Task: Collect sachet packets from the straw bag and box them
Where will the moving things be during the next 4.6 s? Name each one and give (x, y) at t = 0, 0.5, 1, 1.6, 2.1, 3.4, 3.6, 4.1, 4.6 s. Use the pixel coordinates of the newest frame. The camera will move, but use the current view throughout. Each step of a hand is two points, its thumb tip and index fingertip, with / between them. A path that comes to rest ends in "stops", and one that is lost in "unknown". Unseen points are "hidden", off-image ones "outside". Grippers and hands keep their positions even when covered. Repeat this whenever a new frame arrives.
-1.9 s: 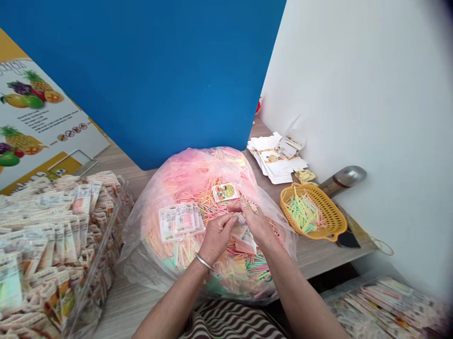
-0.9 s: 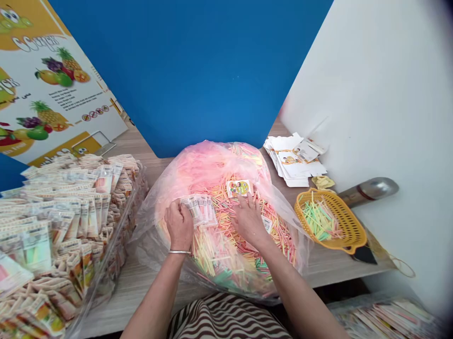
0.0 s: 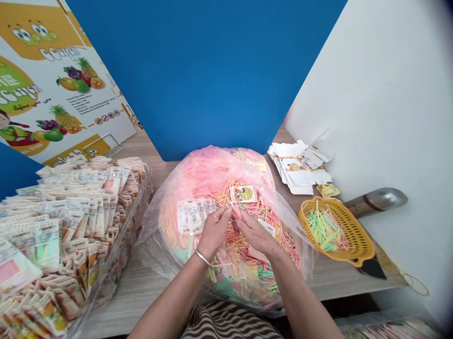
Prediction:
bunch of pink straws: (236, 212) (247, 217) (261, 218) (301, 223) hidden (291, 218) (282, 219) (274, 218) hidden
clear printed sachet: hidden hidden hidden (265, 236) (264, 237) (267, 235) (261, 233) (259, 233) (253, 226)
left hand: (231, 208)/(236, 212) (231, 204)/(246, 210) (255, 216)/(253, 219) (260, 228)/(254, 227) (257, 226)/(254, 223) (257, 230)/(248, 235) (255, 226)/(245, 235) (258, 230)/(250, 234) (256, 222)/(262, 229)
right hand: (235, 217)/(234, 224) (240, 210)/(239, 218) (250, 210)/(238, 202) (295, 212)/(280, 211) (273, 225)/(272, 225) (285, 203)/(268, 206) (281, 203)/(261, 205) (276, 202)/(254, 203) (252, 214)/(248, 208)

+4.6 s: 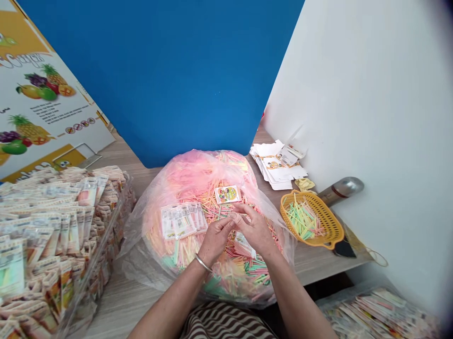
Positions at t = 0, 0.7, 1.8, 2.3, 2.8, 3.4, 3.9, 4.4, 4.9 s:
clear printed sachet: (234, 224) (174, 220) (167, 222) stops
bunch of green straws: hidden hidden (234, 208) (241, 212) (244, 213) (239, 216) (243, 223) (241, 219) (258, 226)
left hand: (238, 220)/(244, 227) (172, 219)/(173, 211) (215, 205)/(224, 205) (220, 213)/(231, 214) (234, 219)/(238, 209) (239, 228)/(242, 224) (223, 214)/(232, 217) (247, 229)/(247, 234) (238, 223)/(241, 222)
right hand: (233, 213)/(230, 208) (219, 225)/(220, 217) (225, 207)/(222, 221) (231, 209)/(233, 218) (249, 199)/(239, 211) (226, 214)/(222, 206) (233, 210)/(224, 205) (239, 212)/(234, 206) (248, 218)/(235, 222)

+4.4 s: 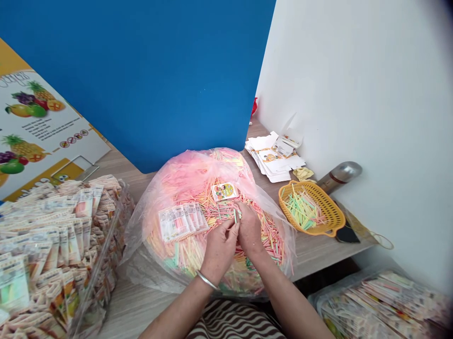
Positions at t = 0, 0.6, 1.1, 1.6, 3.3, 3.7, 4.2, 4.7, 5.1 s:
bunch of green straws: (237, 216) (253, 222) (274, 234) (282, 224) (268, 221) (256, 219) (253, 221) (250, 224) hidden
clear printed sachet: hidden hidden (253, 240) (249, 229) (250, 234) (248, 233) (247, 231) (240, 232) (228, 234)
left hand: (243, 225)/(243, 231) (234, 219)/(237, 219) (240, 216)/(244, 215) (244, 221)/(239, 218) (244, 233)/(235, 235) (245, 238)/(234, 239) (243, 236)/(232, 237) (239, 227)/(245, 230) (218, 227)/(221, 230)
right hand: (235, 209)/(230, 203) (242, 214)/(231, 219) (263, 223)/(251, 222) (271, 215)/(264, 219) (277, 200)/(251, 202) (268, 200)/(243, 200) unknown

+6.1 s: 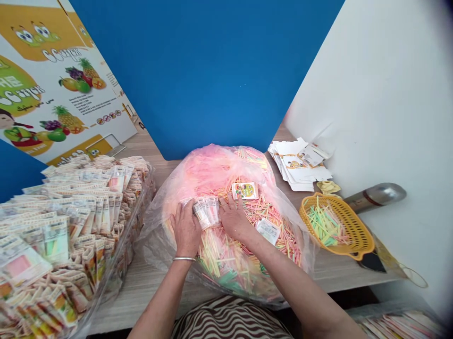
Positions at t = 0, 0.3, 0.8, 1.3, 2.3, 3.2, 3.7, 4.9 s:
bunch of orange straws: hidden hidden (245, 213) (267, 212) (311, 225) (288, 217) (282, 221) hidden
clear printed sachet: hidden hidden hidden hidden (267, 234) (270, 232) (269, 229) (196, 208)
left hand: (191, 217)/(193, 201) (191, 216)/(192, 200) (245, 213)/(247, 217) unknown
right hand: (224, 216)/(218, 208) (238, 214)/(231, 205) (242, 219)/(237, 226) (256, 208)/(254, 214) (302, 214)/(291, 217) (294, 199)/(269, 202) (284, 204)/(261, 208) (234, 224)/(228, 216)

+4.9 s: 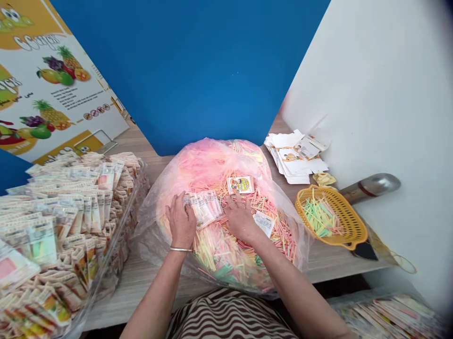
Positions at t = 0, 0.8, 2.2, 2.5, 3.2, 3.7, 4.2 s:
clear printed sachet: (190, 204) (181, 209) stops
bunch of pale orange straws: hidden (235, 206) (303, 214) (303, 217) (291, 212) (271, 212) hidden
clear printed sachet: hidden hidden (262, 229) (263, 228) (269, 227) (261, 223) (253, 221)
left hand: (187, 206)/(185, 192) (239, 207)/(237, 195) (261, 221)/(252, 216) (256, 218)/(252, 220) (260, 226)/(246, 227) (260, 222)/(256, 228) (250, 217)/(251, 228)
right hand: (229, 219)/(223, 211) (235, 217)/(235, 226) (298, 202)/(282, 204) (294, 205)/(282, 208) (291, 197)/(269, 198) (261, 201)/(247, 209) (259, 200)/(242, 201)

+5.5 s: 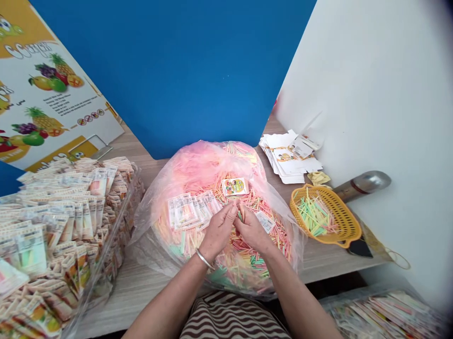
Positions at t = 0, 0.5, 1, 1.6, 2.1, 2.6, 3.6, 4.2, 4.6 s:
bunch of pastel straws: (239, 212) (258, 213) (259, 216) (262, 217) (316, 216) (287, 220) (265, 218) hidden hidden
clear printed sachet: hidden hidden hidden hidden (262, 229) (260, 228) (252, 228) (189, 205) (186, 210)
left hand: (235, 207)/(241, 203) (234, 202)/(250, 203) (237, 206)/(250, 207) (258, 214)/(257, 215) (262, 224)/(256, 217) (259, 218)/(255, 221) (257, 225)/(252, 233) (185, 200)/(188, 196) (181, 206)/(184, 197)
right hand: (233, 213)/(233, 217) (250, 207)/(242, 201) (248, 207)/(243, 208) (253, 206)/(242, 198) (308, 202)/(291, 204) (276, 212)/(272, 211) (260, 203)/(241, 209) (239, 220)/(235, 217) (232, 217)/(228, 210)

